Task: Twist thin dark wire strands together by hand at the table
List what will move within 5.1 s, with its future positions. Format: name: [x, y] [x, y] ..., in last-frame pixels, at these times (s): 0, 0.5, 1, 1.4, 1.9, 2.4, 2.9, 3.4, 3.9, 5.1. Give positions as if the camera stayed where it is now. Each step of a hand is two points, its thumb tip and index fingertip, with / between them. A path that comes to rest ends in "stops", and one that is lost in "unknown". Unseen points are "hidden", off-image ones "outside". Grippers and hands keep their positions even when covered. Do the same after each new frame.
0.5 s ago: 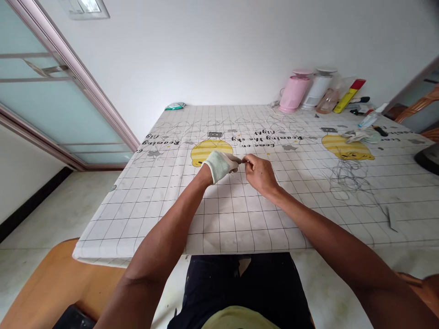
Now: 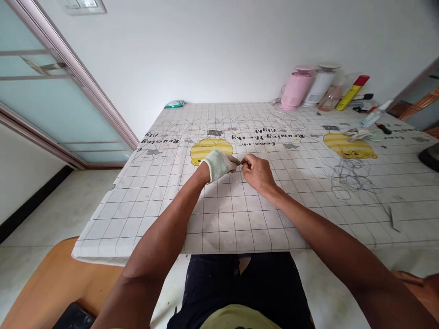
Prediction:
thin dark wire strands: [241, 164] [244, 162] [247, 151] [258, 164] [254, 158] [252, 154] [252, 157] [251, 177] [262, 209] [255, 199]
right hand: [247, 165]/[241, 166] [251, 163]/[246, 164] [265, 158]/[259, 157] [266, 156]/[262, 156] [261, 155]/[261, 162] [263, 153]/[263, 158] [260, 155]/[260, 160] [253, 157]/[255, 161] [199, 155]/[201, 154] [348, 148]/[357, 154]

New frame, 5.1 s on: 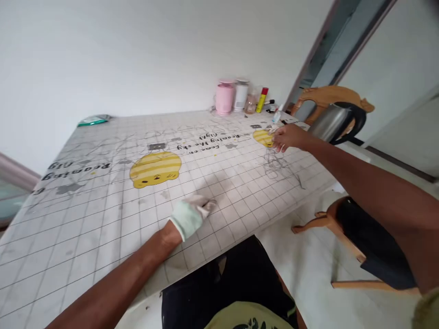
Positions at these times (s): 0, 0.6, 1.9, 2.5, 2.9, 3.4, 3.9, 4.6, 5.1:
thin dark wire strands: [213, 202] [212, 201] [223, 183] [210, 172] [207, 173] [209, 180] [211, 183] stops
right hand: [266, 141]/[271, 144] [263, 195]/[263, 190] [231, 187]/[229, 185] [219, 165]/[213, 165] [214, 166]/[211, 169] [213, 174]/[212, 177] [226, 166]/[221, 167] [216, 177]/[214, 177] [215, 175]/[213, 176]

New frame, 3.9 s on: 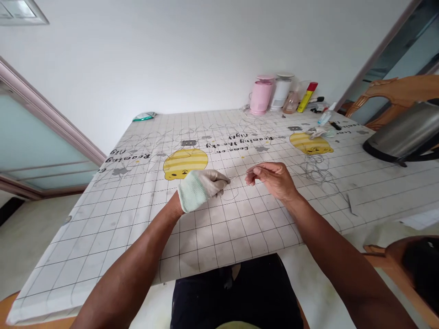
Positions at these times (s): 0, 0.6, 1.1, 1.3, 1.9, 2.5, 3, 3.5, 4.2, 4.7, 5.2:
thin dark wire strands: [234, 187] [237, 189] [236, 187] [236, 186] [228, 184] [231, 183] [233, 181] [231, 181] [236, 177] [237, 183] [227, 185]
left hand: [222, 184]/[227, 186] [232, 186]/[236, 191] [233, 187]/[234, 191] [235, 187]/[236, 194] [223, 175]/[228, 175] [228, 180]/[228, 176] [230, 178]/[228, 181] [232, 182]/[229, 180] [233, 179]/[232, 183] [233, 186]/[234, 190] [222, 183]/[225, 188]
right hand: [254, 172]/[247, 172] [240, 182]/[239, 182] [240, 181]/[237, 181] [241, 180]/[236, 180] [239, 181]/[234, 186] [238, 181]/[248, 191] [239, 176]/[242, 184] [233, 174]/[232, 177] [245, 166]/[245, 170] [248, 159]/[247, 162] [239, 189]/[230, 193]

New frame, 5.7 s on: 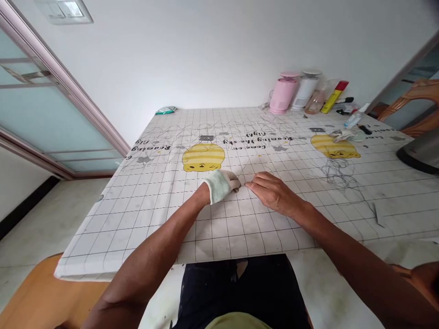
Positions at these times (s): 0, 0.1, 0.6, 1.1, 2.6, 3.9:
thin dark wire strands: [244, 185] [243, 185] [250, 178] [250, 177] [254, 161] [246, 167]
left hand: [239, 184]/[240, 190] [240, 187]/[240, 192] [237, 178]/[237, 183] [237, 179]/[238, 184] [236, 174]/[242, 164] [235, 155]/[238, 156]
right hand: [252, 189]/[248, 196] [253, 189]/[248, 196] [269, 182]/[264, 180] [270, 170]/[265, 172] [270, 160]/[266, 166] [250, 168]/[257, 183]

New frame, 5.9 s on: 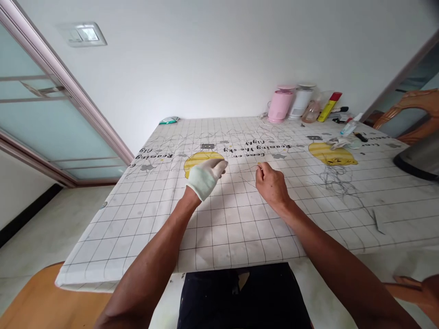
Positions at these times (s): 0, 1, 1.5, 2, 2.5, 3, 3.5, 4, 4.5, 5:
thin dark wire strands: [242, 164] [243, 178] [242, 180] [243, 176] [247, 182] [245, 183] [246, 184] [246, 182] [248, 178] [253, 180]
left hand: [227, 163]/[228, 172] [237, 178]/[240, 185] [236, 179]/[238, 186] [234, 174]/[238, 181] [242, 185]/[242, 189] [245, 183]/[240, 184] [240, 177]/[242, 180] [240, 179]/[241, 181] [244, 179]/[244, 181] [251, 182]/[246, 186]
right hand: [259, 168]/[257, 174] [251, 181]/[244, 175] [251, 185]/[242, 183] [254, 180]/[249, 180] [255, 178]/[250, 178] [250, 182]/[248, 180] [252, 188]/[251, 189] [253, 187]/[254, 192] [256, 179]/[256, 177] [262, 174]/[257, 174]

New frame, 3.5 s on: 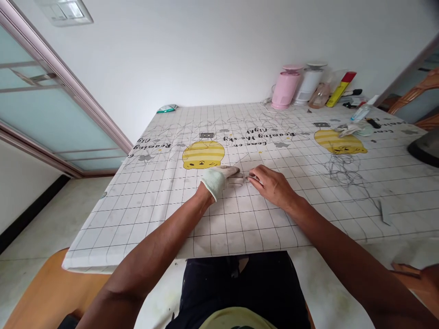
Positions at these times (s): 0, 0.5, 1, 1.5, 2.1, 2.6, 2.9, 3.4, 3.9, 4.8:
thin dark wire strands: [244, 175] [245, 172] [247, 168] [251, 171] [251, 171] [248, 168] [249, 169] [263, 201] [270, 203] [264, 200]
left hand: [238, 168]/[240, 171] [239, 169]/[239, 171] [242, 169]/[243, 172] [249, 172]/[244, 177] [249, 173]/[245, 177] [243, 167]/[243, 171] [241, 167]/[244, 171] [270, 206]/[262, 209] [272, 207]/[273, 205] [264, 204]/[262, 209]
right hand: [251, 179]/[249, 180] [252, 178]/[253, 183] [254, 169]/[255, 167] [261, 164]/[256, 164] [261, 163]/[259, 167] [253, 169]/[255, 172] [254, 166]/[255, 169] [230, 157]/[236, 160] [203, 156]/[205, 156] [323, 146]/[324, 151]

